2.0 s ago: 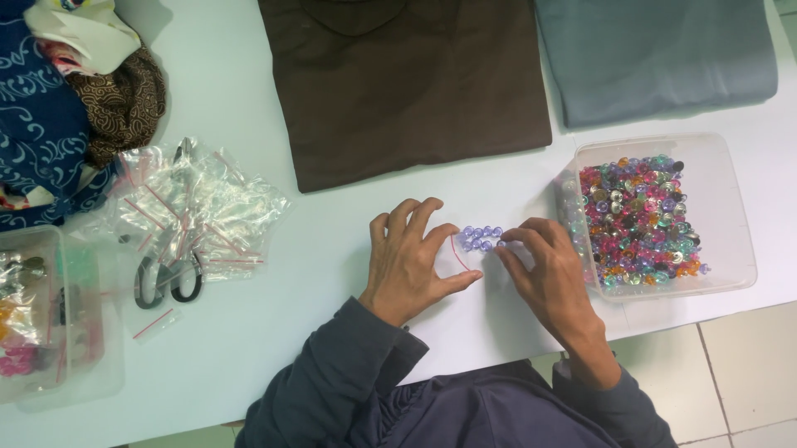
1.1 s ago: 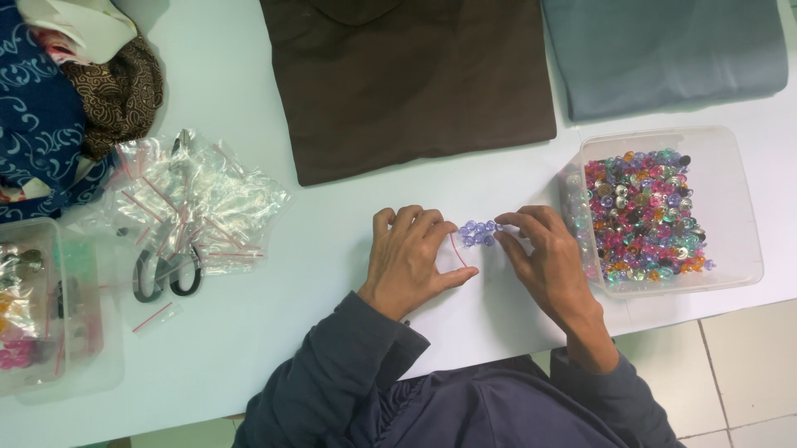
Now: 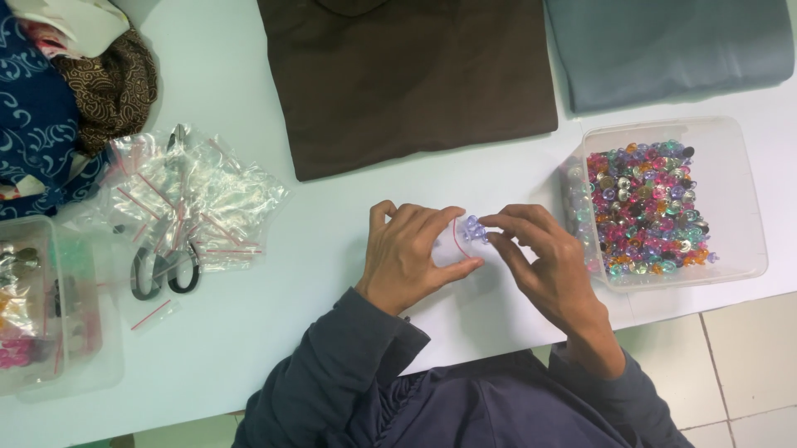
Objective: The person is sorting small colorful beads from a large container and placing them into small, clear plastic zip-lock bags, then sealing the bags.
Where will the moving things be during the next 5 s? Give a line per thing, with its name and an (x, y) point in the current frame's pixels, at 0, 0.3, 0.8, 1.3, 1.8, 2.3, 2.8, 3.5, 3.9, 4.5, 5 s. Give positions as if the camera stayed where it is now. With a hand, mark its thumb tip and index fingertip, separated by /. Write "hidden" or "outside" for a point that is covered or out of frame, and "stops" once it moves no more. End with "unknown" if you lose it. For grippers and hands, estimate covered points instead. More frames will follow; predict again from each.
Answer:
small clear zip-lock bag with red strip: (455, 243) (455, 229) (458, 246) (455, 241) (452, 238) (458, 242) (445, 232) (449, 230) (445, 231) (447, 236) (427, 236)
bunch of light purple beads: (474, 229) (474, 229) (474, 229) (474, 229) (474, 229) (474, 229) hidden hidden hidden hidden (412, 242)
left hand: (482, 264)/(460, 212) (482, 255)/(457, 191) (480, 269)/(462, 216) (492, 269)/(470, 205) (483, 252)/(462, 209) (484, 258)/(460, 212) (478, 257)/(442, 195) (475, 246)/(449, 195) (471, 246)/(445, 202) (471, 253)/(448, 212) (464, 266)/(419, 197)
right hand: (489, 238)/(483, 221) (492, 241)/(497, 225) (478, 243)/(475, 230) (498, 221)/(496, 212) (496, 220)/(494, 211) (493, 226)/(497, 215) (481, 224)/(471, 209) (491, 215)/(489, 207) (480, 233)/(488, 223) (466, 226)/(466, 214) (466, 232)/(465, 217)

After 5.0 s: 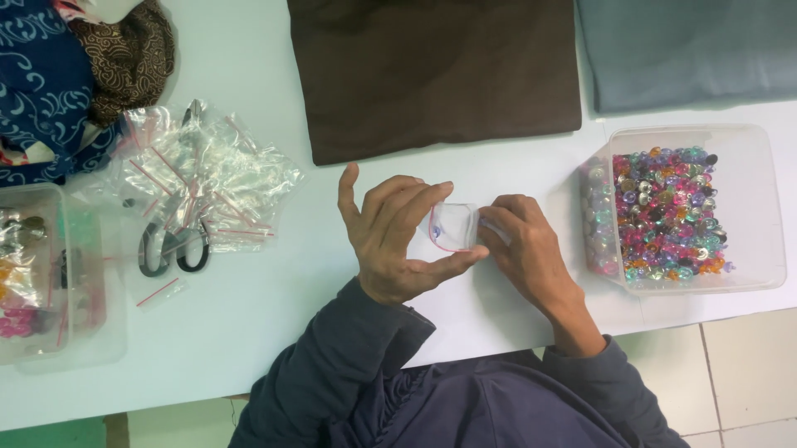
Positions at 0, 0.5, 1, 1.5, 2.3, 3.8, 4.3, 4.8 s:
small clear zip-lock bag with red strip: (452, 227) (467, 226) (490, 222) (487, 213) (499, 222) (495, 215) (498, 222) (502, 217)
bunch of light purple beads: (437, 231) (460, 238) (478, 244) (487, 237) hidden (478, 227) (490, 236) (500, 236)
left hand: (488, 258)/(447, 186) (499, 240)/(472, 191) (489, 231)/(484, 220) (492, 234)/(484, 228) (482, 234)/(473, 236) (488, 235)/(484, 209) (478, 226)/(475, 227) (488, 234)/(484, 232)
right hand: (481, 227)/(481, 211) (480, 237)/(485, 214) (508, 222)/(520, 184) (498, 227)/(496, 222) (489, 239)/(490, 228) (490, 225)/(492, 221) (497, 220)/(494, 218) (508, 222)/(502, 220)

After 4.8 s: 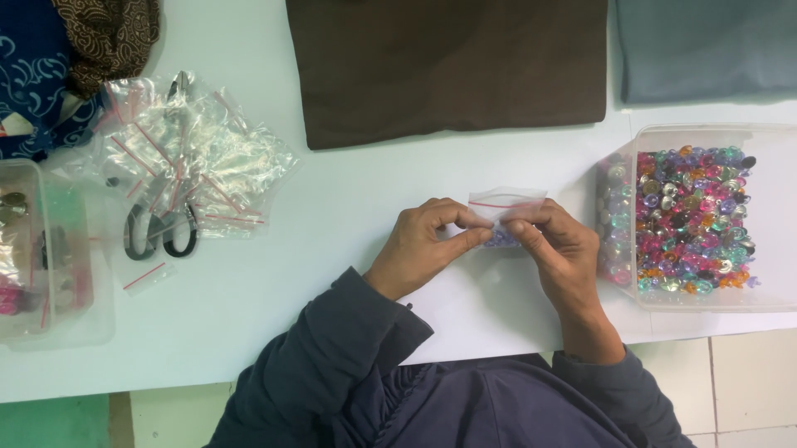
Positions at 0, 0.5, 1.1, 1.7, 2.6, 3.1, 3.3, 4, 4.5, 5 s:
small clear zip-lock bag with red strip: (504, 217) (488, 202) (500, 207) (510, 232) (503, 223) stops
bunch of light purple beads: (501, 238) (506, 226) (492, 234) (496, 235) (502, 244) (485, 225) (479, 228) (481, 221) (480, 219) (491, 234)
left hand: (488, 236)/(484, 232) (498, 234)/(474, 242) (484, 225)/(483, 224) (481, 231)/(478, 228) (492, 242)/(480, 236) (477, 221)/(477, 203) (459, 205)/(470, 197) (435, 211)/(472, 191) (449, 234)/(483, 198) (479, 228)/(475, 226)
right hand: (511, 222)/(505, 219) (494, 234)/(499, 222) (511, 221)/(506, 218) (496, 231)/(496, 222) (502, 228)/(506, 226) (493, 224)/(504, 221) (500, 225)/(510, 224) (496, 226)/(501, 221) (498, 221)/(503, 214) (507, 218)/(507, 216)

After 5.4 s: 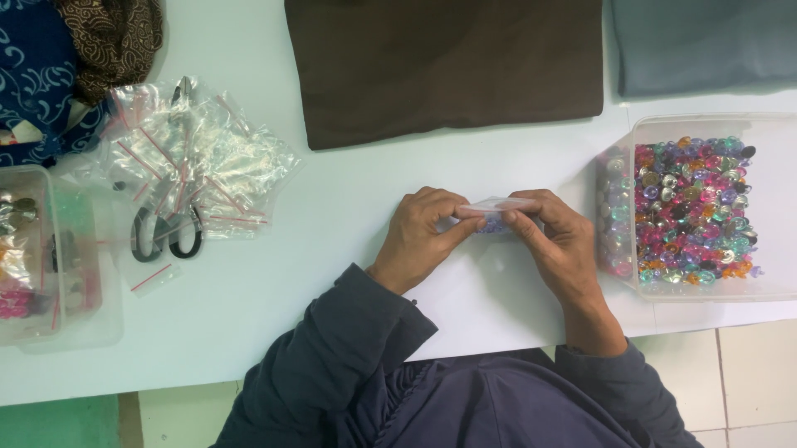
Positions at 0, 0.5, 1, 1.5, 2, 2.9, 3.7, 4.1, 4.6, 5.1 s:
small clear zip-lock bag with red strip: (497, 214) (505, 197) (505, 195) (502, 203) (510, 211) (506, 231) (494, 220) (498, 216) stops
bunch of light purple beads: (493, 225) (499, 231) (495, 227) (499, 230) (506, 243) (496, 253) (490, 241) (494, 232) stops
left hand: (481, 222)/(474, 223) (490, 224)/(484, 214) (487, 220)/(481, 226) (495, 225)/(491, 226) (500, 237)/(497, 231) (497, 237)/(491, 241) (491, 218)/(488, 222) (491, 218)/(485, 219) (486, 214)/(488, 205) (483, 215)/(484, 206)
right hand: (509, 211)/(502, 209) (518, 203)/(508, 211) (504, 219)/(503, 214) (506, 219)/(508, 214) (500, 224)/(501, 222) (506, 216)/(507, 212) (502, 216)/(502, 210) (508, 211)/(508, 211) (514, 216)/(515, 208) (531, 210)/(528, 203)

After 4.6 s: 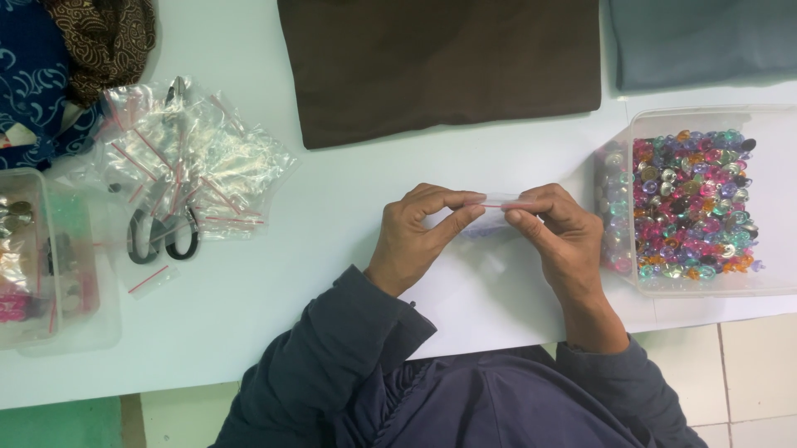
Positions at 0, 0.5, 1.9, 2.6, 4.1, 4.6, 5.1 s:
small clear zip-lock bag with red strip: (493, 214) (496, 214) (498, 216) (493, 228) (499, 200) (445, 206) (203, 288)
bunch of light purple beads: (487, 230) (489, 232) (493, 211) (472, 226) (502, 229) (454, 237) (234, 293)
left hand: (481, 211)/(483, 202) (477, 212)/(478, 203) (487, 223)/(486, 213) (495, 235)/(496, 224) (492, 229)/(483, 222) (450, 214)/(449, 208) (176, 306)/(190, 302)
right hand: (510, 212)/(511, 204) (527, 206)/(524, 199) (523, 221)/(523, 217) (488, 242)/(492, 227) (513, 211)/(506, 206) (447, 240)/(446, 205) (250, 281)/(236, 243)

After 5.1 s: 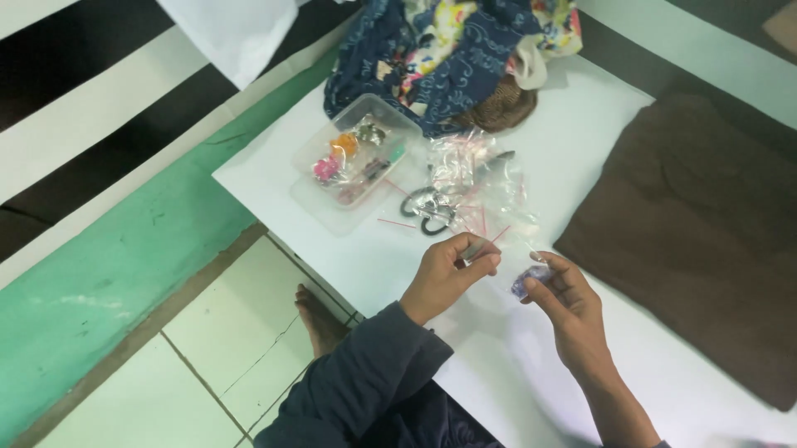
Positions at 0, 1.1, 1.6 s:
small clear zip-lock bag with red strip: (518, 264) (384, 138) (390, 139)
bunch of light purple beads: (529, 281) (392, 146) (395, 144)
left hand: (496, 258)/(495, 262) (368, 126)/(359, 130) (367, 125)/(357, 102)
right hand: (531, 284)/(532, 257) (391, 152)/(390, 133) (416, 144)/(415, 128)

